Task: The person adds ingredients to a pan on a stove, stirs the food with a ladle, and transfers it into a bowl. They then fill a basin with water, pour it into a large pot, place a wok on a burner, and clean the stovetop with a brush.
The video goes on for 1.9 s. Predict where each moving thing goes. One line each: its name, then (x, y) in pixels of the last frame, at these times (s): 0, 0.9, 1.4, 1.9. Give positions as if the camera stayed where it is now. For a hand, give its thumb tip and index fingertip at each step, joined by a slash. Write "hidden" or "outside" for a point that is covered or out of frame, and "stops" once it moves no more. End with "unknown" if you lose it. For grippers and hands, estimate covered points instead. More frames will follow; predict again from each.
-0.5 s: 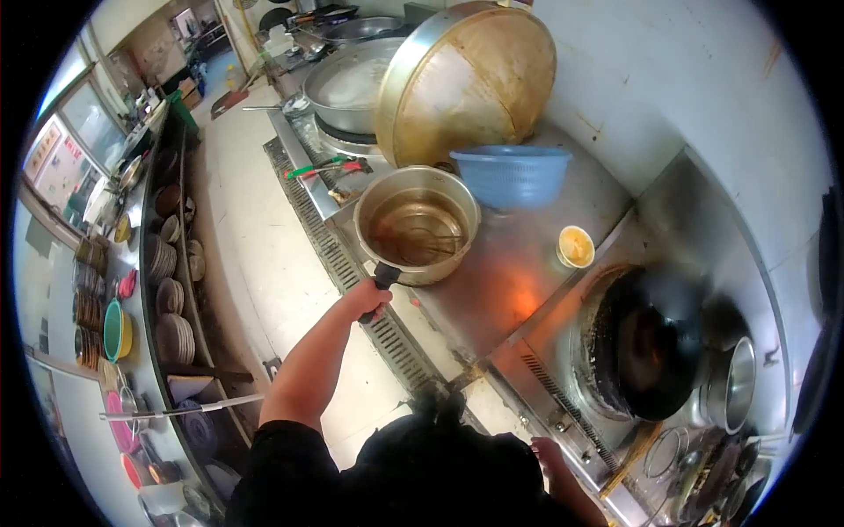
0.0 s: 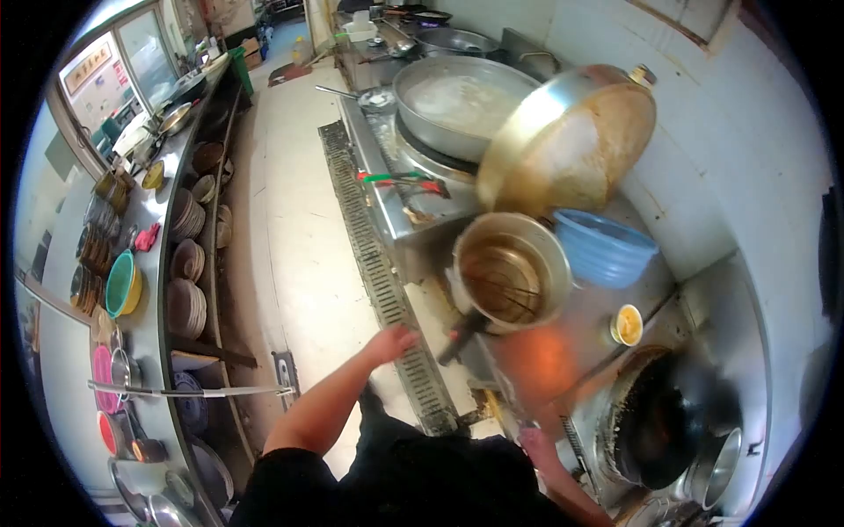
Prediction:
left hand: (414, 338)/(408, 340) (257, 275)/(254, 280) (235, 214)/(236, 222) (249, 112)/(248, 118)
right hand: (522, 441)/(520, 436) (305, 184)/(307, 185) (273, 101)/(276, 104) (294, 76)/(295, 78)

